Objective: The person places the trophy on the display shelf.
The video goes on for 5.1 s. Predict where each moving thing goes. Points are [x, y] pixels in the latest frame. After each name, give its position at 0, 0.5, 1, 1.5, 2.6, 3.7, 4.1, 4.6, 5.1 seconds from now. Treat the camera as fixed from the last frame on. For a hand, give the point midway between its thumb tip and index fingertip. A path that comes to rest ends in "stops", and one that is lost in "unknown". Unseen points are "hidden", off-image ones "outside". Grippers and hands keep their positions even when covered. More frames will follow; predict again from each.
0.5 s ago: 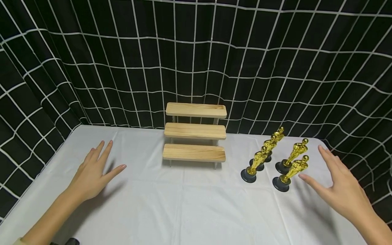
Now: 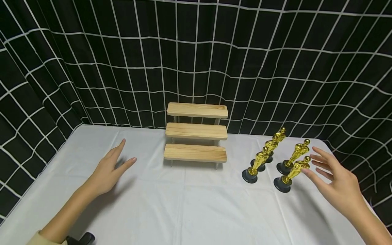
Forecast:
gold statuette trophy with black base: [292, 174] [292, 174] [292, 174] [291, 173] [296, 168] [299, 143] [295, 133] [286, 122] [271, 115]
left hand: [144, 146] [152, 144] [159, 143] [167, 144] [178, 148] stops
right hand: [306, 155] [305, 155] [302, 157] [300, 157] [306, 150] [309, 125] [306, 115] [296, 104] [282, 96]

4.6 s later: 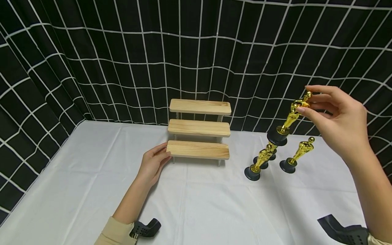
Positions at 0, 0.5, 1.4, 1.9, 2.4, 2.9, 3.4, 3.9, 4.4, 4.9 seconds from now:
gold statuette trophy with black base: [290, 120] [276, 112] [240, 102] [230, 98] [218, 95] [206, 91] [197, 87] [192, 87] stops
right hand: [302, 102] [288, 93] [251, 84] [239, 80] [229, 76] [216, 73] [206, 71] [201, 72] [199, 71] [204, 74]

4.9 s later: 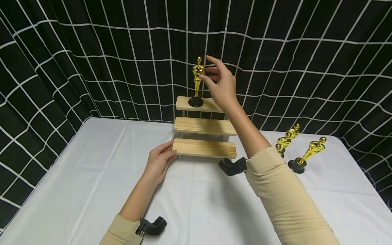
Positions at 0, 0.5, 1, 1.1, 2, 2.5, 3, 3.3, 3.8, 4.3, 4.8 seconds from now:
right hand: [211, 71] [216, 84] [218, 94] [219, 97] [223, 118] [227, 122] [234, 123] [235, 127] [252, 125] [279, 123] [284, 132]

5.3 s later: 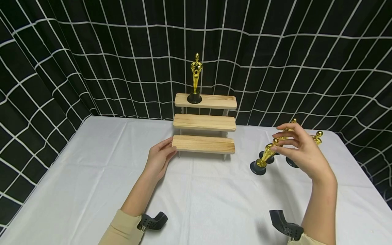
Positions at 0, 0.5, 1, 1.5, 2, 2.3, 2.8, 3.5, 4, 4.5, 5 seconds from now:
gold statuette trophy with black base: [266, 157] [266, 157] [266, 151] [263, 143] [255, 135] [252, 126] [246, 110] [235, 89] [230, 83] [223, 81] [220, 82]
right hand: [275, 137] [272, 143] [273, 137] [271, 129] [264, 120] [261, 112] [254, 95] [244, 75] [238, 69] [232, 68] [230, 67]

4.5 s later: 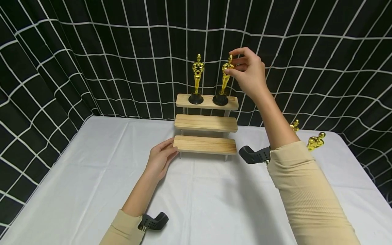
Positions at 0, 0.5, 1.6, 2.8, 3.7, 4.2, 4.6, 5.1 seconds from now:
right hand: [234, 68] [231, 68] [243, 85] [255, 114] [278, 121] [289, 123] [293, 127] [289, 129]

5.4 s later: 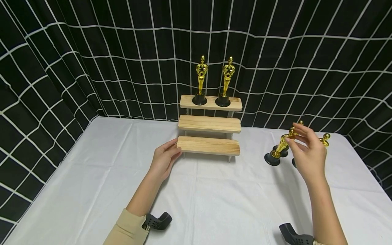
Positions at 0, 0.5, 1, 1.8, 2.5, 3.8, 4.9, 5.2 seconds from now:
gold statuette trophy with black base: [281, 148] [280, 147] [278, 149] [274, 142] [269, 131] [255, 116] [230, 109] [223, 108]
right hand: [290, 130] [288, 131] [287, 132] [281, 124] [275, 115] [262, 99] [238, 92] [231, 92]

